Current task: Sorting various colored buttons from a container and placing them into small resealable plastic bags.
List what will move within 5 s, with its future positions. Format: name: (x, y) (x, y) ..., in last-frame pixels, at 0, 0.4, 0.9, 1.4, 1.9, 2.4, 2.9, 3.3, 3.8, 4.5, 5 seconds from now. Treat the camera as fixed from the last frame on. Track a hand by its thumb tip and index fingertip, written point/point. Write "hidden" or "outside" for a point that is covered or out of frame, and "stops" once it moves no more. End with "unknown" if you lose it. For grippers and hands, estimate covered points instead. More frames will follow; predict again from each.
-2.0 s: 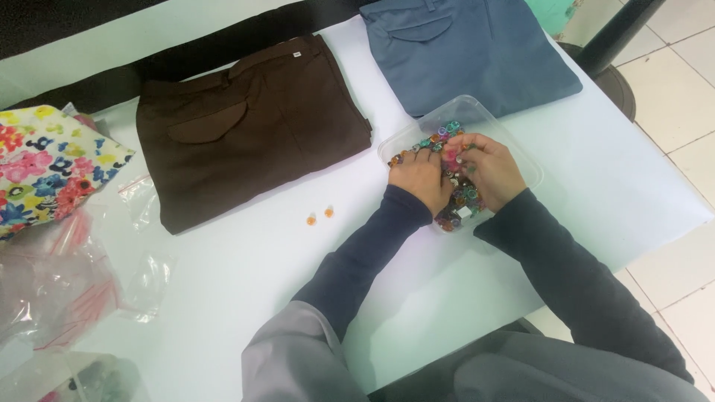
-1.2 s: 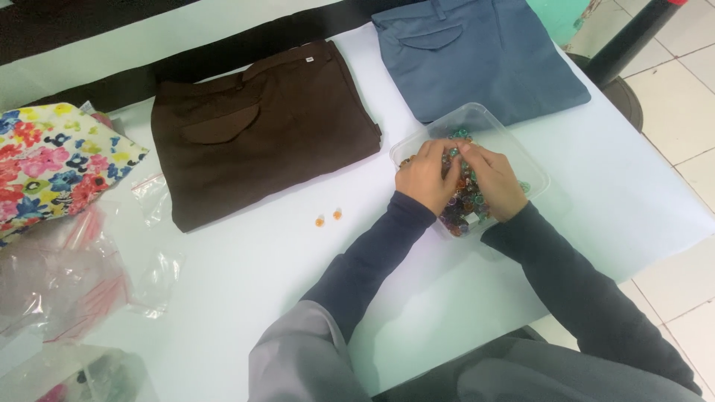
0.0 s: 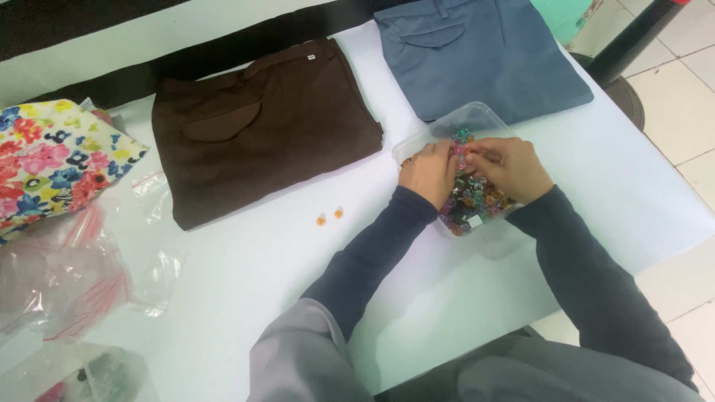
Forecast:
small orange button: hidden (465, 144) (452, 134) (330, 212) (306, 219) (306, 225) (308, 226) (308, 228) (320, 224) (300, 227) (300, 227)
left hand: (453, 160)/(449, 152) (464, 155)/(467, 139) (451, 143)/(445, 140) (326, 219)/(328, 212) (305, 234)/(305, 215) (309, 235)/(310, 226) (308, 235)/(309, 225) (305, 236)/(304, 228) (321, 240)/(316, 221) (456, 194)/(447, 184) (464, 204)/(454, 172)
right hand: (462, 158)/(462, 148) (462, 145)/(462, 142) (469, 134)/(456, 134) (348, 243)/(326, 219) (362, 210)/(369, 183) (343, 237)/(341, 204) (342, 247)/(333, 217) (344, 246)/(334, 217) (346, 239)/(335, 215) (455, 155)/(458, 145) (459, 202)/(450, 156)

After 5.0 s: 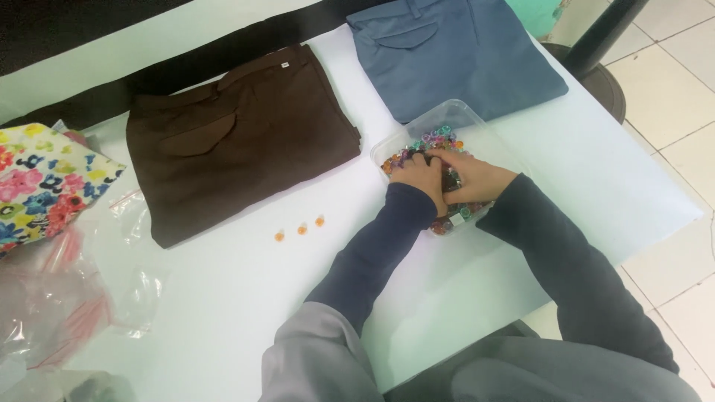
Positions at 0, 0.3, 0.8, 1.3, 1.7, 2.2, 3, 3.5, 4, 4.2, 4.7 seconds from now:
small orange button: hidden hidden hidden hidden hidden hidden hidden (443, 143) (438, 141) (410, 148) (315, 214)
left hand: (444, 201)/(433, 170) (438, 190)/(429, 176) (441, 184)/(438, 157) (440, 177)/(431, 133) (456, 201)/(441, 139) (437, 185)/(428, 164) (441, 159)/(447, 145) (440, 151)/(444, 143) (432, 151)/(438, 144) (405, 156)/(404, 148) (318, 220)/(316, 218)
right hand: (438, 200)/(428, 154) (432, 197)/(430, 167) (448, 173)/(437, 146) (460, 167)/(433, 138) (434, 190)/(431, 155) (438, 174)/(438, 149) (445, 155)/(434, 150) (441, 154)/(432, 142) (438, 141)/(436, 142) (405, 145)/(404, 144) (318, 219)/(312, 214)

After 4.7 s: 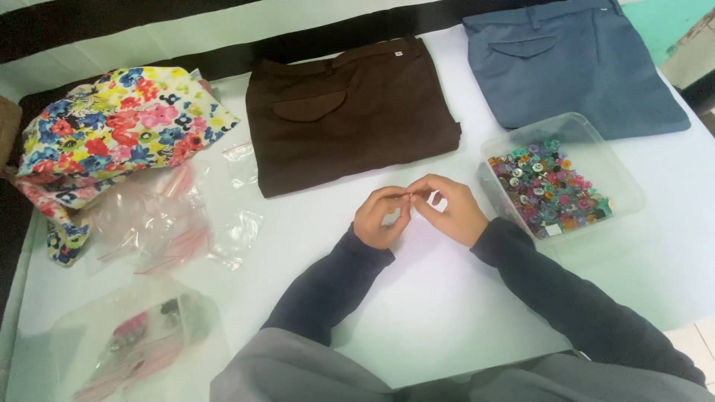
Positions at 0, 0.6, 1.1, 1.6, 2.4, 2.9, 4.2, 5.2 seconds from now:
small orange button: (409, 194) (354, 206) (352, 212) (352, 213) (350, 211) stops
left hand: (408, 202)/(409, 199) (354, 214)/(357, 203) (356, 218)/(357, 213) (355, 222)/(356, 213) (371, 215)/(367, 206) (352, 221)/(352, 206) (476, 202)/(469, 166) (532, 190)/(527, 162)
right hand: (411, 200)/(406, 194) (385, 213)/(386, 195) (392, 218)/(392, 194) (394, 215)/(392, 204) (409, 210)/(410, 200) (393, 215)/(392, 202) (476, 198)/(490, 157) (542, 195)/(528, 162)

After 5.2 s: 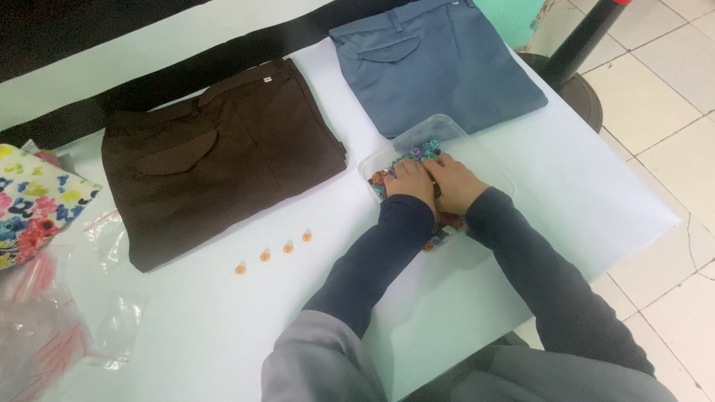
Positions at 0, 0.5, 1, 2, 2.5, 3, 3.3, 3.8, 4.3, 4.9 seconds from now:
small orange button: hidden hidden hidden hidden (442, 163) (441, 155) (438, 157) (438, 159) (438, 161) (431, 149)
left hand: (427, 194)/(415, 168) (420, 193)/(418, 175) (425, 181)/(423, 165) (425, 182)/(418, 175) (435, 167)/(428, 165) (435, 166)/(429, 166) (434, 167)/(432, 164) (434, 187)/(430, 178) (435, 176)/(431, 164) (431, 159)/(431, 151)
right hand: (437, 196)/(419, 166) (440, 184)/(426, 166) (443, 170)/(434, 159) (441, 178)/(430, 165) (444, 163)/(436, 153) (444, 160)/(439, 151) (439, 159)/(438, 155) (446, 174)/(439, 164) (443, 162)/(442, 153) (435, 144)/(431, 152)

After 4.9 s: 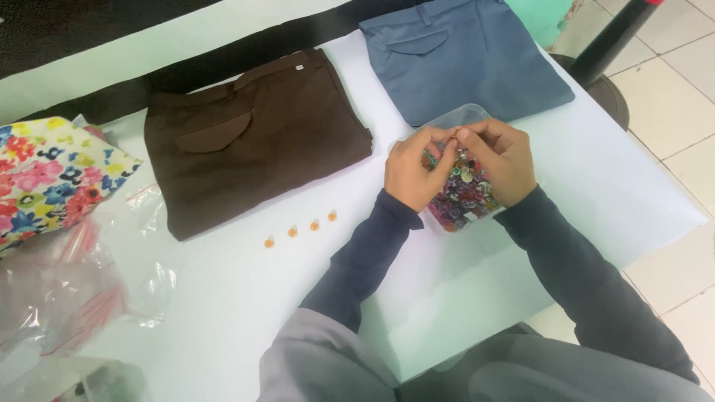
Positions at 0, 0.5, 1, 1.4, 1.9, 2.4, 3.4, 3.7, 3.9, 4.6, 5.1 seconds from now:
small orange button: (456, 133) (306, 221) (243, 255) stops
left hand: (455, 142)/(456, 135) (315, 227)/(308, 224) (248, 260)/(243, 255) (257, 265)/(250, 257) stops
right hand: (460, 128)/(456, 137) (311, 221)/(307, 217) (264, 255)/(262, 242) (267, 260)/(260, 243) (271, 265)/(266, 255) (286, 254)/(271, 241) (293, 241)/(296, 231) (292, 244)/(295, 234) (282, 249)/(280, 230) (269, 252)/(265, 228) (292, 242)/(294, 233)

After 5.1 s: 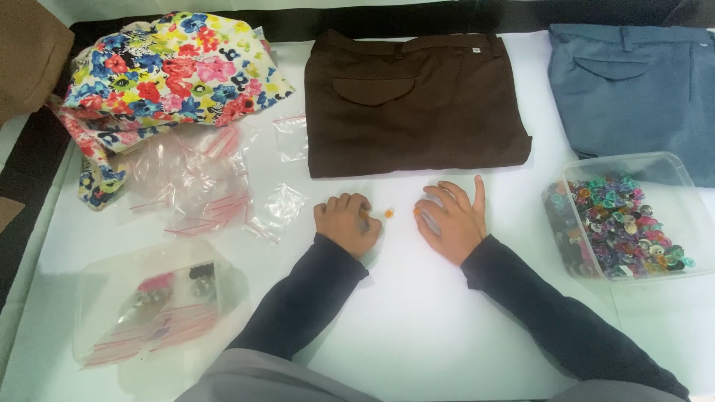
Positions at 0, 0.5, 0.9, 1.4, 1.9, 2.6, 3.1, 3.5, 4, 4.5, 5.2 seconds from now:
left hand: (370, 221)/(364, 212) (370, 221)/(363, 212) (369, 221)/(363, 211) (368, 221)/(363, 211) (367, 222)/(363, 211) (474, 268)/(473, 249) (611, 230)/(615, 205) (582, 244)/(595, 193) (574, 227)/(582, 202) (598, 233)/(607, 208) (633, 225)/(636, 194)
right hand: (417, 218)/(419, 210) (441, 219)/(441, 204) (445, 214)/(447, 205) (460, 215)/(465, 207) (469, 211)/(475, 195) (480, 255)/(480, 242) (625, 222)/(626, 207) (601, 243)/(604, 187) (600, 233)/(607, 195) (613, 232)/(614, 204) (655, 215)/(655, 191)

